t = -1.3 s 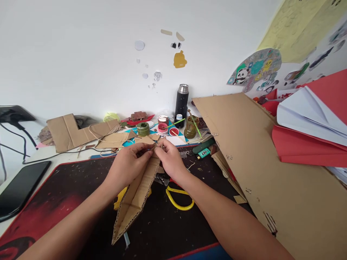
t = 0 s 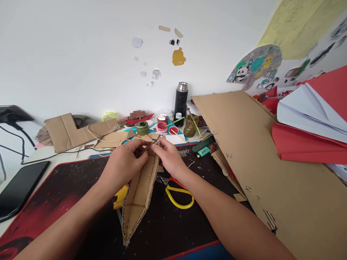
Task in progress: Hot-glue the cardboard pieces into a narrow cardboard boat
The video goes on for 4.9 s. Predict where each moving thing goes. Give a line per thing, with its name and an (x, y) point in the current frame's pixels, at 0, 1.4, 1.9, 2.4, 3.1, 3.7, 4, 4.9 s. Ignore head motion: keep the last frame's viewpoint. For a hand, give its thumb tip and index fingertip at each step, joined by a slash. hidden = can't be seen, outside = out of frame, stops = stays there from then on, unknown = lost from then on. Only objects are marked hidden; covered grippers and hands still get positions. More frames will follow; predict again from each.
narrow cardboard boat: (140, 191) (145, 190) (145, 189) (147, 181) (147, 180) (148, 181) (147, 180) (134, 176)
right hand: (152, 145)/(155, 149) (153, 150)/(153, 150) (152, 149)/(154, 149) (155, 145)/(159, 146) (153, 145)/(155, 146) (154, 147)/(157, 147) (154, 147)/(157, 147) (154, 135)/(158, 145)

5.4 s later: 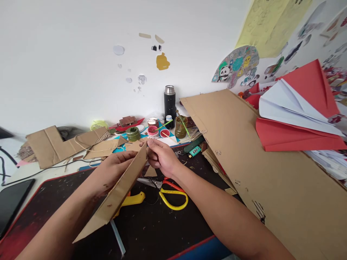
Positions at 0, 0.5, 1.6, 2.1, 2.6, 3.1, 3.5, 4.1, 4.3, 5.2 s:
narrow cardboard boat: (119, 191) (117, 191) (136, 179) (142, 177) (143, 181) (144, 181) (144, 180) (141, 184) (142, 183) (143, 178)
left hand: (145, 162)/(146, 160) (144, 164)/(145, 161) (132, 150)/(132, 147) (137, 151)/(134, 150) (137, 152)/(135, 152) (137, 152)/(134, 153) (137, 151)/(134, 152) (138, 152)/(133, 155) (138, 152)/(134, 155) (143, 157)/(143, 150)
right hand: (146, 139)/(145, 146) (143, 141)/(148, 148) (139, 145)/(146, 149) (140, 145)/(147, 151) (142, 143)/(148, 149) (140, 143)/(148, 150) (141, 143)/(149, 149) (138, 146)/(146, 151) (138, 147)/(147, 152) (142, 145)/(150, 151)

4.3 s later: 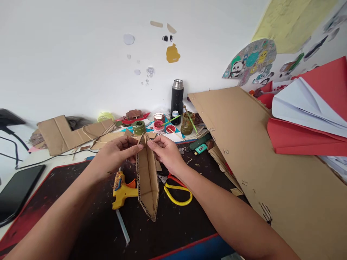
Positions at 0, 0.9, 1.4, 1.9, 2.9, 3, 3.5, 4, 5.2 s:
narrow cardboard boat: (147, 177) (149, 172) (122, 141) (107, 133) (89, 136) (98, 140) (119, 156) (120, 161) (123, 175)
yellow hot glue gun: (123, 192) (123, 192) (123, 192) (123, 195) (154, 141) (156, 140) (157, 135) (155, 138) (169, 127)
left hand: (145, 146)/(140, 148) (151, 151)/(149, 144) (114, 125)/(114, 122) (95, 117)/(94, 116) (70, 113)/(79, 114) (85, 117)/(93, 117) (121, 133)/(125, 122) (125, 136)/(126, 128) (129, 154)/(138, 132)
right hand: (145, 141)/(153, 146) (149, 138)/(156, 146) (148, 139)/(150, 148) (120, 220)/(128, 188) (151, 138)/(153, 148) (152, 136)/(154, 147) (151, 135)/(149, 145) (148, 142)/(151, 156) (168, 123)/(162, 134)

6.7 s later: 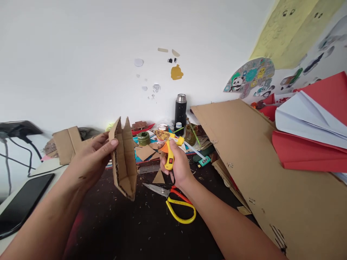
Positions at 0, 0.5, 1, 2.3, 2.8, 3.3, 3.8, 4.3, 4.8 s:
narrow cardboard boat: (124, 160) (127, 168) (129, 173) stops
yellow hot glue gun: (170, 142) (160, 148) (159, 148) (159, 148) (158, 149) (160, 148) (161, 148) stops
left hand: (121, 139)/(127, 131) (132, 147)/(134, 133) (134, 148)/(137, 134) (134, 148)/(137, 134) (135, 149)/(136, 135) (135, 148)/(137, 135) (134, 149)/(137, 135) stops
right hand: (171, 137)/(162, 149) (158, 148)/(152, 163) (157, 150)/(153, 166) (155, 151)/(153, 165) (154, 152)/(152, 167) (156, 151)/(154, 167) (157, 150)/(154, 166) stops

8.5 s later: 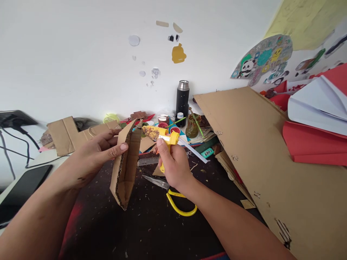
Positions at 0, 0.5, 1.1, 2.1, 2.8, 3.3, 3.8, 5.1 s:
narrow cardboard boat: (125, 165) (125, 164) (124, 163) hidden (104, 147) (110, 149) (131, 173) (140, 186)
yellow hot glue gun: (163, 136) (162, 137) (157, 140) (127, 184) (128, 186) (130, 191) (120, 189) (120, 189)
right hand: (159, 138)/(157, 155) (158, 139)/(155, 157) (153, 143)/(151, 160) (122, 183)/(129, 198) (124, 189)/(131, 194) (128, 180)/(145, 187) (152, 139)/(154, 148) (151, 144)/(153, 148)

